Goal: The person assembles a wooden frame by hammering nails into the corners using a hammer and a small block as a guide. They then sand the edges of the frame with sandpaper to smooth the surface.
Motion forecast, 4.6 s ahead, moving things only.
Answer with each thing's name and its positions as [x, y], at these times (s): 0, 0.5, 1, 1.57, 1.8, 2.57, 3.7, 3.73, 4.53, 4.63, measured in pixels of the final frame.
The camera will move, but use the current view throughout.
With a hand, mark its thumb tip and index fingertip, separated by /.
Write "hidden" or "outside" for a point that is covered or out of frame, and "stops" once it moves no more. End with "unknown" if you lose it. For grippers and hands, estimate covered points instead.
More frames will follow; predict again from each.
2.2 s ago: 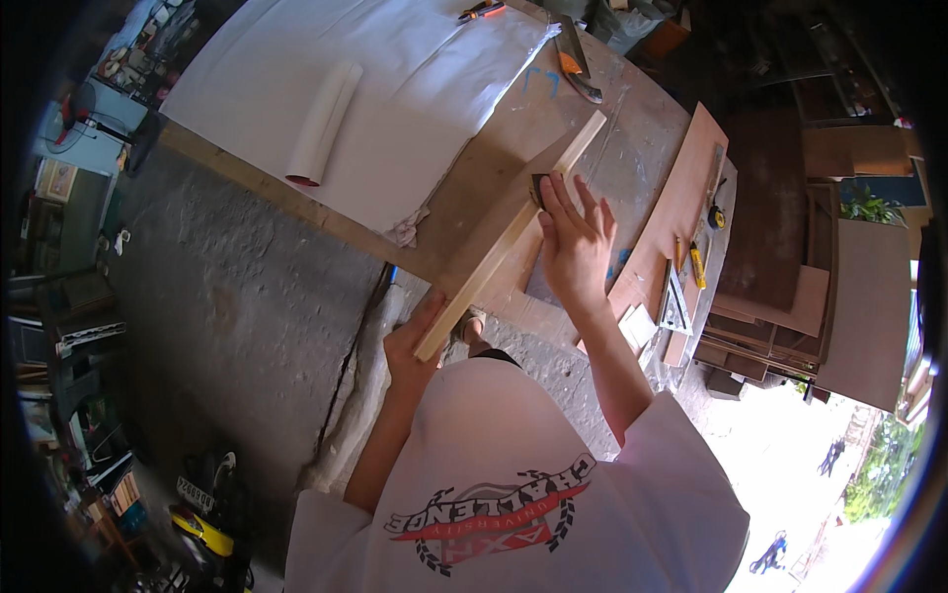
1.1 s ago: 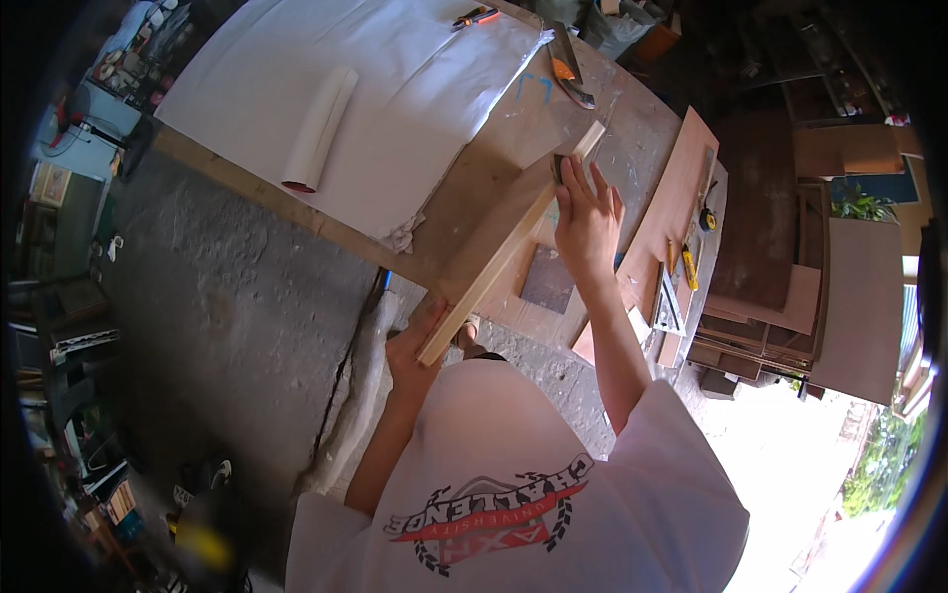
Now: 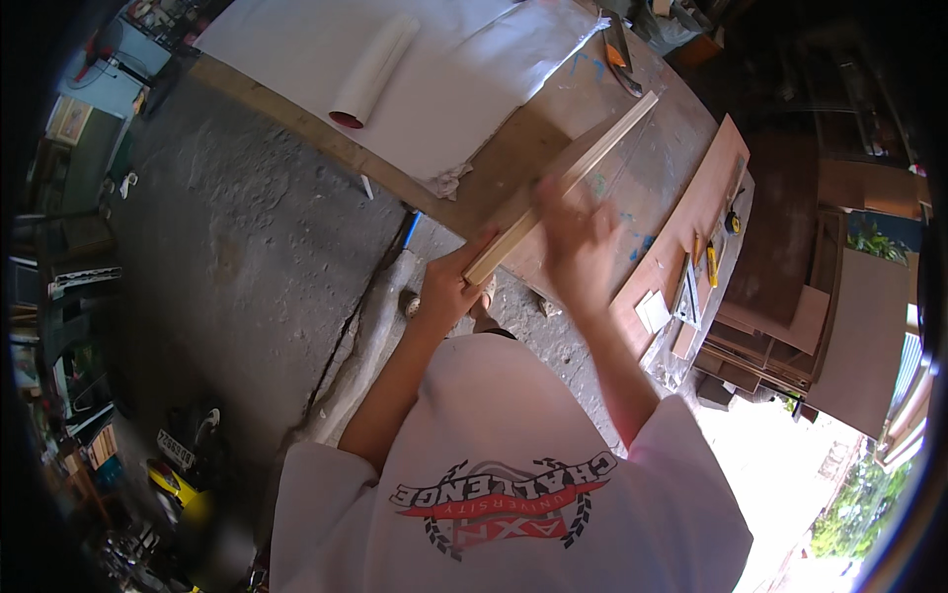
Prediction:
wooden frame with plywood panel: [563, 163] [559, 179] [556, 183] [558, 183] [556, 191] stops
small dark sandpaper piece: [539, 193] [527, 220] [468, 282] [467, 282] [588, 168] [647, 111] [649, 115] [656, 106] [510, 228] [455, 291]
right hand: [547, 233]/[536, 197] [523, 269]/[514, 239] [505, 283]/[491, 251] [513, 288]/[496, 254] [592, 201]/[590, 172] [642, 139]/[647, 111] [619, 160]/[624, 130] [627, 151]/[634, 123] [522, 270]/[505, 242] [512, 278]/[495, 249]

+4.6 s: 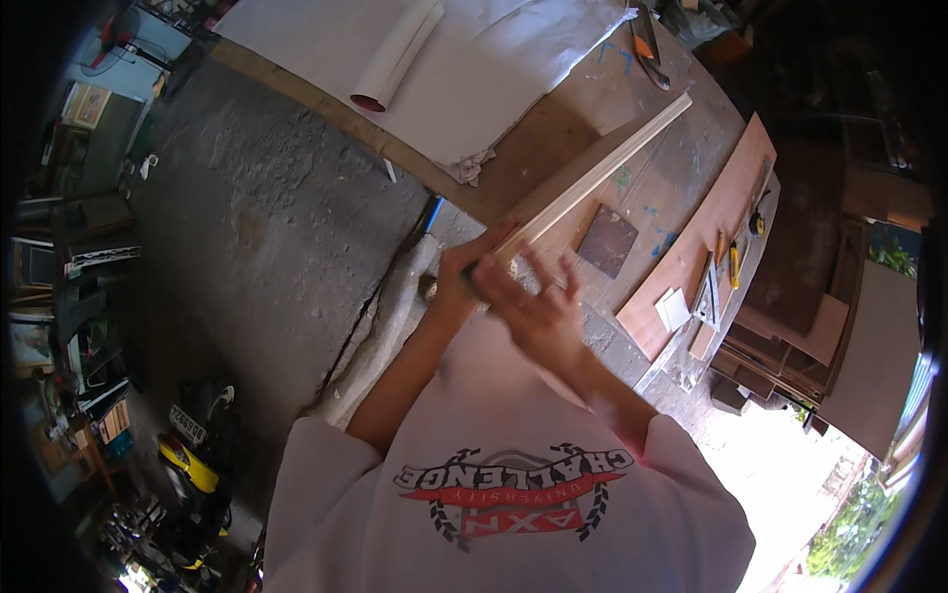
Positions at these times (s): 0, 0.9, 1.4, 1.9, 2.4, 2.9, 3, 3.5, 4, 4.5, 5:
small dark sandpaper piece: [472, 279] [481, 279] [627, 139] [614, 160] [681, 105] [620, 143] [520, 229] [592, 179] [492, 269] [617, 164] [603, 165]
right hand: [531, 268]/[515, 238] [532, 277]/[510, 245] [632, 173]/[626, 141] [639, 166]/[637, 137] [670, 133]/[678, 114] [625, 176]/[619, 143] [577, 223]/[561, 188] [569, 240]/[553, 209] [538, 271]/[520, 238] [622, 195]/[618, 160] [612, 191]/[603, 159]

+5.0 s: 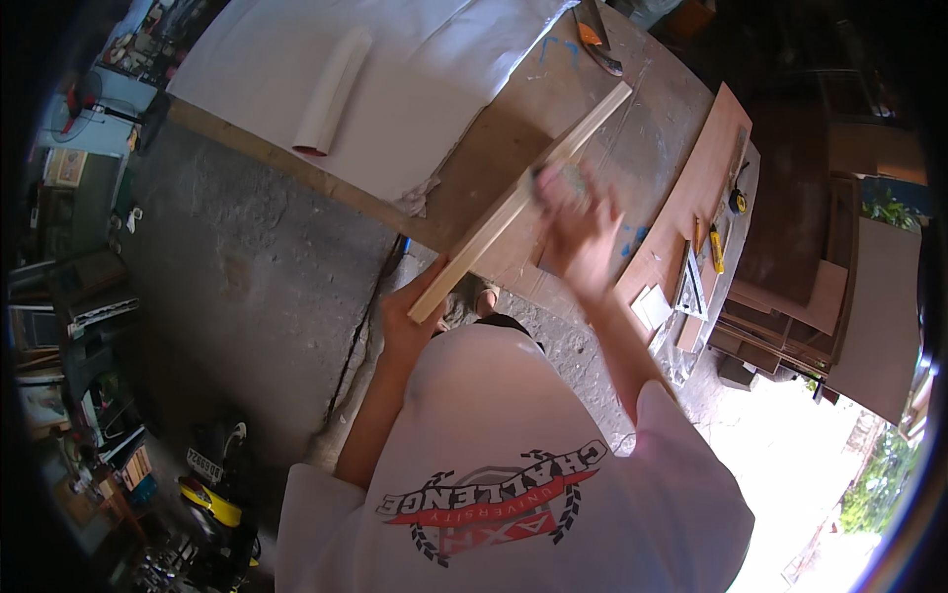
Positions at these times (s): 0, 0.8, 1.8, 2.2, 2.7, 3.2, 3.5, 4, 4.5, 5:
wooden frame with plywood panel: [511, 199] [557, 125] [592, 158] [637, 163] [615, 179] [623, 179] [627, 187] [629, 195] [632, 194] [633, 189]
small dark sandpaper piece: [539, 181] [626, 267] [661, 92] [607, 178] [639, 190] [554, 249] [547, 261] [700, 186] [698, 186] [648, 206]
left hand: [442, 293]/[438, 254] [518, 135]/[485, 131] [541, 245]/[501, 135] [546, 229]/[542, 187] [547, 244]/[565, 202] [552, 250]/[571, 209] [553, 254]/[573, 216] [556, 260]/[575, 220] [552, 260]/[571, 221] [550, 260]/[566, 220]
right hand: [553, 207]/[536, 176] [645, 277]/[629, 267] [662, 118]/[670, 89] [612, 227]/[612, 182] [623, 245]/[633, 197] [599, 264]/[602, 220] [599, 274]/[592, 231] [675, 228]/[685, 185] [670, 229]/[680, 189] [678, 224]/[684, 184]

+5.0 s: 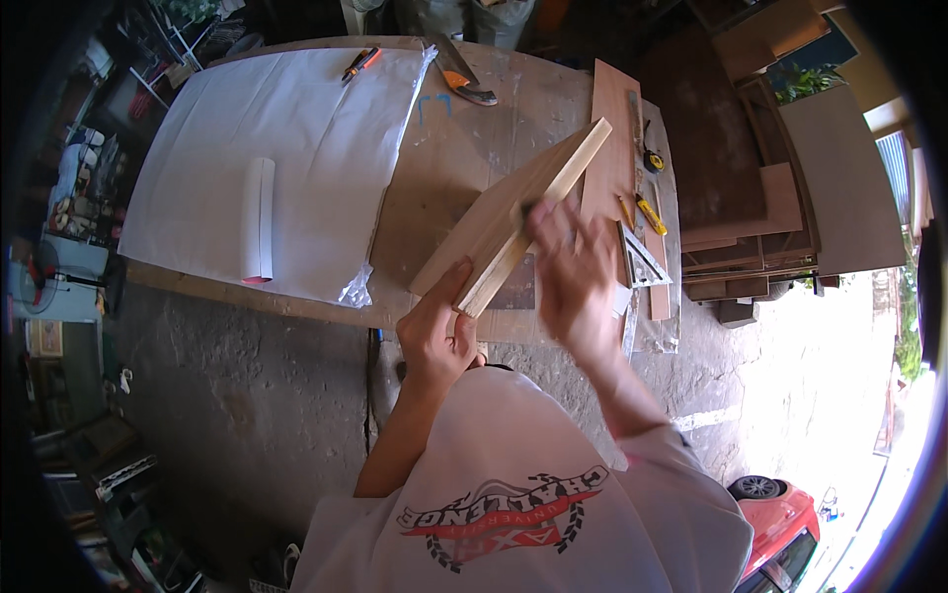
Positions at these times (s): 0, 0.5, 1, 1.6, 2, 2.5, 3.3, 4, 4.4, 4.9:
wooden frame with plywood panel: [510, 211] [513, 213] [513, 212] [511, 211] [509, 228] [509, 220] [504, 211] [492, 198] [500, 186] [497, 204]
small dark sandpaper piece: [530, 218] [554, 191] [600, 117] [537, 198] [520, 207] [523, 191] [520, 204] [514, 174] [468, 223] [514, 187]
left hand: [466, 302]/[462, 264] [470, 300]/[460, 266] [475, 295]/[462, 267] [463, 301]/[459, 263] [466, 307]/[464, 268] [459, 300]/[455, 266] [456, 290]/[444, 259] [446, 276]/[434, 246] [443, 275]/[433, 246] [458, 281]/[446, 251]
right hand: [566, 219]/[553, 182] [572, 209]/[563, 170] [594, 159]/[592, 128] [569, 197]/[559, 162] [564, 204]/[544, 184] [556, 217]/[535, 182] [556, 219]/[539, 180] [505, 244]/[487, 209] [482, 266]/[461, 233] [511, 252]/[487, 209]

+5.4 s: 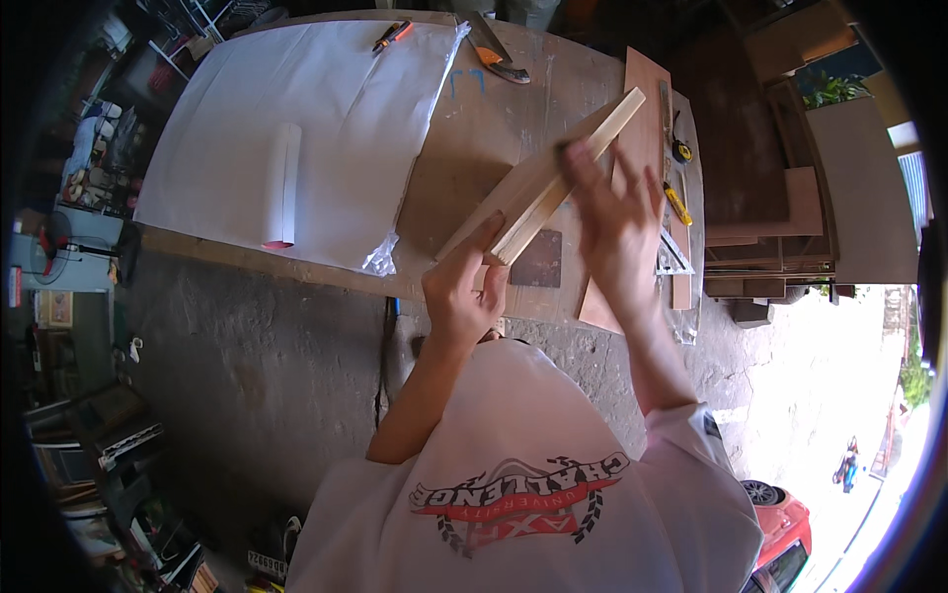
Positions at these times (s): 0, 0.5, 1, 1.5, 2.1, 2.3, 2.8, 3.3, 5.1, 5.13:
wooden frame with plywood panel: [542, 181] [546, 171] [548, 170] [540, 174] [542, 178] [544, 165] [548, 173] [533, 179] [476, 192] [476, 191]
small dark sandpaper piece: [569, 157] [528, 203] [538, 197] [502, 233] [573, 152] [523, 204] [621, 99] [537, 160] [505, 126] [504, 125]
left hand: [502, 255]/[498, 219] [502, 257]/[499, 221] [499, 255]/[496, 217] [496, 254]/[493, 215] [491, 258]/[493, 214] [489, 255]/[489, 216] [497, 249]/[486, 219] [493, 244]/[484, 214] [454, 306]/[419, 270] [455, 304]/[422, 272]
right hand: [576, 209]/[562, 166] [550, 237]/[535, 194] [560, 233]/[549, 193] [543, 249]/[522, 207] [564, 216]/[547, 175] [559, 223]/[537, 186] [610, 141]/[598, 101] [588, 162]/[567, 129] [526, 141]/[515, 116] [524, 143]/[512, 118]

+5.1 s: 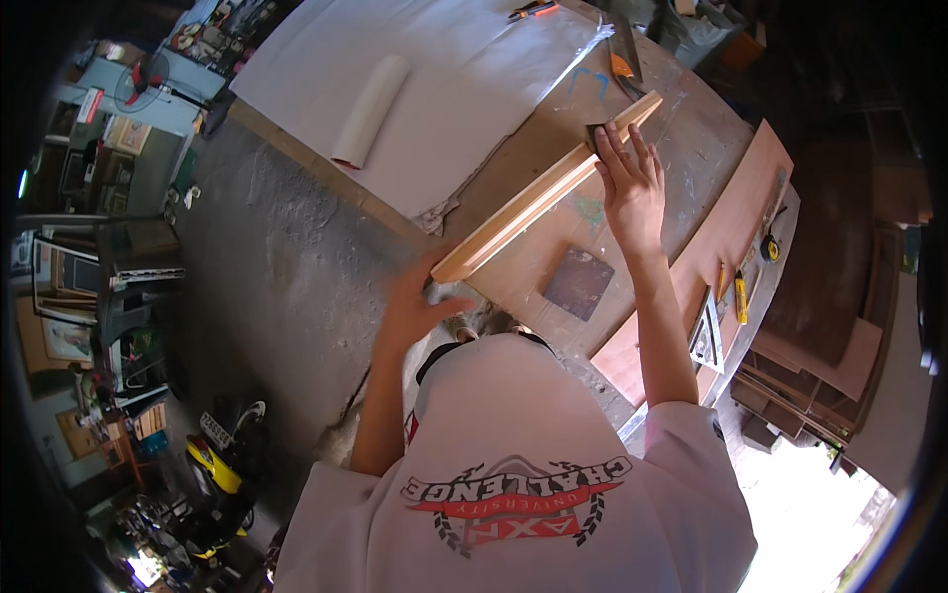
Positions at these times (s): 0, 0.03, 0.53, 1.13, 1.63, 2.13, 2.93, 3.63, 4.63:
wooden frame with plywood panel: [541, 190] [539, 189] [530, 207] [528, 211] [540, 193] [539, 199] [547, 187] [552, 180] [563, 183]
small dark sandpaper piece: [597, 138] [596, 136] [538, 190] [540, 207] [468, 277] [560, 185] [519, 218] [534, 202] [535, 206]
left hand: [469, 288]/[453, 240] [471, 286]/[455, 242] [485, 269]/[481, 237] [496, 281]/[490, 240] [493, 274]/[484, 239] [492, 276]/[485, 241] [490, 276]/[486, 243] [489, 274]/[484, 240] [481, 275]/[477, 243]
right hand: [613, 162]/[611, 132] [610, 163]/[607, 133] [535, 237]/[522, 200] [541, 250]/[539, 211] [506, 275]/[492, 240] [549, 238]/[543, 200] [527, 249]/[519, 218] [545, 236]/[535, 201] [556, 224]/[544, 191]

